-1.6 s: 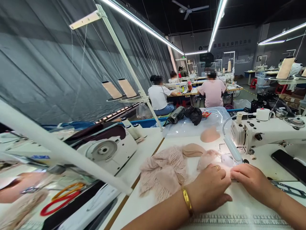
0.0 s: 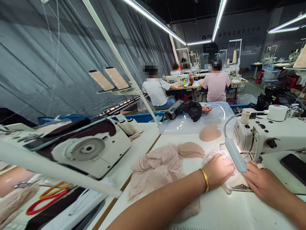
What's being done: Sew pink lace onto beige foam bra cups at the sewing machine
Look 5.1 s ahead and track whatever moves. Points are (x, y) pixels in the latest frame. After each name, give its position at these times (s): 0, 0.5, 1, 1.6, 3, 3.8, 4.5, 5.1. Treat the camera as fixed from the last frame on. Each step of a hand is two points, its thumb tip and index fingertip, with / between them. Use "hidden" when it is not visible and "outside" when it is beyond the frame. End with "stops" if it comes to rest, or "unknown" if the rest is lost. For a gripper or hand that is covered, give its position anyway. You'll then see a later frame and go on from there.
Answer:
pink lace piece: (215, 158) (215, 153) (209, 154) (227, 198) (238, 196) (235, 187) (224, 186) (251, 211)
beige foam bra cup: hidden hidden hidden (232, 214) (244, 200) (240, 190) (230, 186) (240, 185)
left hand: (234, 175)/(232, 173) (233, 170)/(232, 167) (223, 165)/(230, 164) (229, 211)/(224, 196) (235, 190)/(237, 184) (232, 180)/(229, 174) (217, 169)/(218, 168) (232, 203)/(236, 211)
right hand: (247, 177)/(238, 176) (248, 176)/(242, 180) (243, 177)/(239, 176) outside/(236, 204) (253, 204)/(256, 176) (260, 201)/(264, 174) (251, 209)/(249, 181) (247, 177)/(240, 184)

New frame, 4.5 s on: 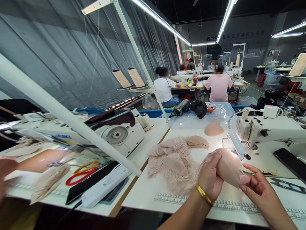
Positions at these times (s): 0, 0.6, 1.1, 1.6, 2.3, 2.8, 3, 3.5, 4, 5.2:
pink lace piece: (225, 166) (245, 189) (250, 188) (250, 188) (241, 179) (241, 173) (241, 173) (230, 155) (228, 151) (230, 152)
beige foam bra cup: (229, 168) (238, 171) (242, 171) (241, 169) (234, 158) (231, 151) (231, 151) (232, 158) stops
left hand: (221, 151)/(221, 152) (231, 183)/(234, 188) (238, 184)/(243, 184) (235, 185)/(242, 185) (223, 168)/(226, 169) (223, 163)/(229, 164) (224, 163)/(229, 164) (231, 166)/(229, 161) unknown
right hand: (245, 183)/(245, 166) (244, 163)/(237, 170) (246, 163)/(237, 163) (247, 162)/(237, 159) unknown

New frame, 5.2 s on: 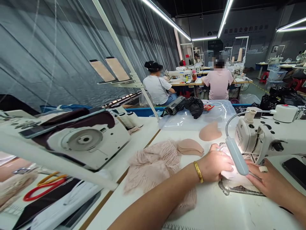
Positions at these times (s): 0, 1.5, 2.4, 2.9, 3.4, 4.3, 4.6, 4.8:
pink lace piece: (229, 160) (228, 159) (220, 147) (218, 145) (216, 144) stops
beige foam bra cup: (232, 169) (233, 166) (227, 152) (226, 149) stops
pink lace piece: (159, 174) (159, 174) (159, 174) (159, 174) (177, 213) outside outside outside
left hand: (224, 172)/(230, 174) (227, 175)/(232, 174) (235, 179)/(232, 176) (210, 159)/(215, 157) outside (205, 227)/(204, 173) (218, 215)/(207, 201) (214, 208)/(202, 206)
right hand: (247, 175)/(239, 165) (253, 174)/(249, 172) (249, 177)/(240, 174) (255, 177)/(249, 170) outside/(214, 215) outside (237, 201)/(239, 205) (233, 196)/(233, 200)

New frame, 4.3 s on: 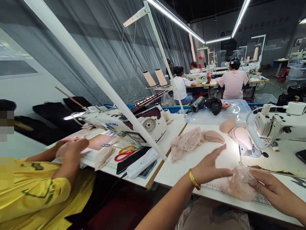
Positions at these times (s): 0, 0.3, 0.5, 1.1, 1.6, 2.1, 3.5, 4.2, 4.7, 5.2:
pink lace piece: (240, 183) (241, 183) (242, 185) (238, 177) (241, 185) (247, 192) (238, 164) (226, 149) (225, 142) (224, 141)
beige foam bra cup: (214, 136) (214, 136) (214, 136) (214, 137) (233, 163) (237, 178) hidden hidden hidden hidden
left hand: (231, 174)/(226, 149) (240, 165)/(230, 164) (237, 163)/(227, 167) (208, 138)/(212, 136) (228, 157)/(220, 159) (248, 177)/(247, 164) (243, 164)/(244, 163) (246, 160)/(245, 159) (247, 156)/(247, 156) unknown
right hand: (249, 182)/(252, 191) (252, 165)/(253, 171) (249, 163)/(248, 169) (248, 158)/(246, 167) (255, 151)/(246, 160) (248, 163)/(248, 170) (257, 167)/(249, 169) (258, 161)/(251, 162) (259, 158)/(251, 157) (258, 156)/(257, 162)

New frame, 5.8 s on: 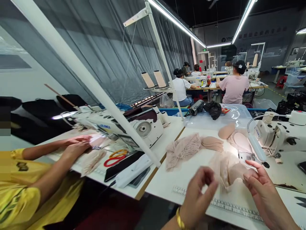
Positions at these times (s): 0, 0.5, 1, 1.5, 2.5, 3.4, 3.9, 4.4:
pink lace piece: (227, 169) (230, 183) (229, 184) (230, 183) (255, 184) (254, 187) (254, 183) (253, 181)
beige foam bra cup: (237, 172) (242, 199) (245, 194) (248, 192) (253, 169) (253, 169) (254, 168) (254, 166)
left hand: (217, 182)/(216, 176) (230, 172)/(236, 175) (233, 172)/(235, 172) (239, 176)/(238, 171) (245, 185)/(243, 184) (247, 186)/(243, 182) (246, 180)/(242, 177) (245, 176)/(241, 176)
right hand: (247, 171)/(244, 161) (254, 200)/(255, 181) (259, 193)/(258, 177) (261, 193)/(260, 176) (261, 173)/(255, 175) (261, 172)/(253, 172) (263, 169)/(253, 165) (266, 170)/(254, 166)

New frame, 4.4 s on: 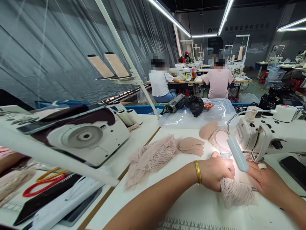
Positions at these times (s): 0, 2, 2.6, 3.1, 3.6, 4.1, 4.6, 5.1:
pink lace piece: (237, 190) (242, 181) (234, 173) (234, 168) (234, 167) (232, 165) (232, 166) (222, 154)
beige foam bra cup: (238, 171) (231, 158) (235, 171) (237, 175) (237, 174) (238, 174) (238, 175) (229, 159)
left hand: (227, 187)/(223, 187) (232, 170)/(234, 172) (225, 187)/(230, 180) (226, 171)/(230, 173) (228, 167)/(226, 172) (226, 168)/(227, 171) (228, 169)/(229, 170) (234, 187)/(232, 188)
right hand: (251, 174)/(239, 170) (252, 169)/(244, 163) (250, 174)/(238, 172) (251, 174)/(237, 163) (249, 172)/(237, 163) (251, 170)/(246, 170) (251, 170)/(245, 167) (251, 184)/(241, 183)

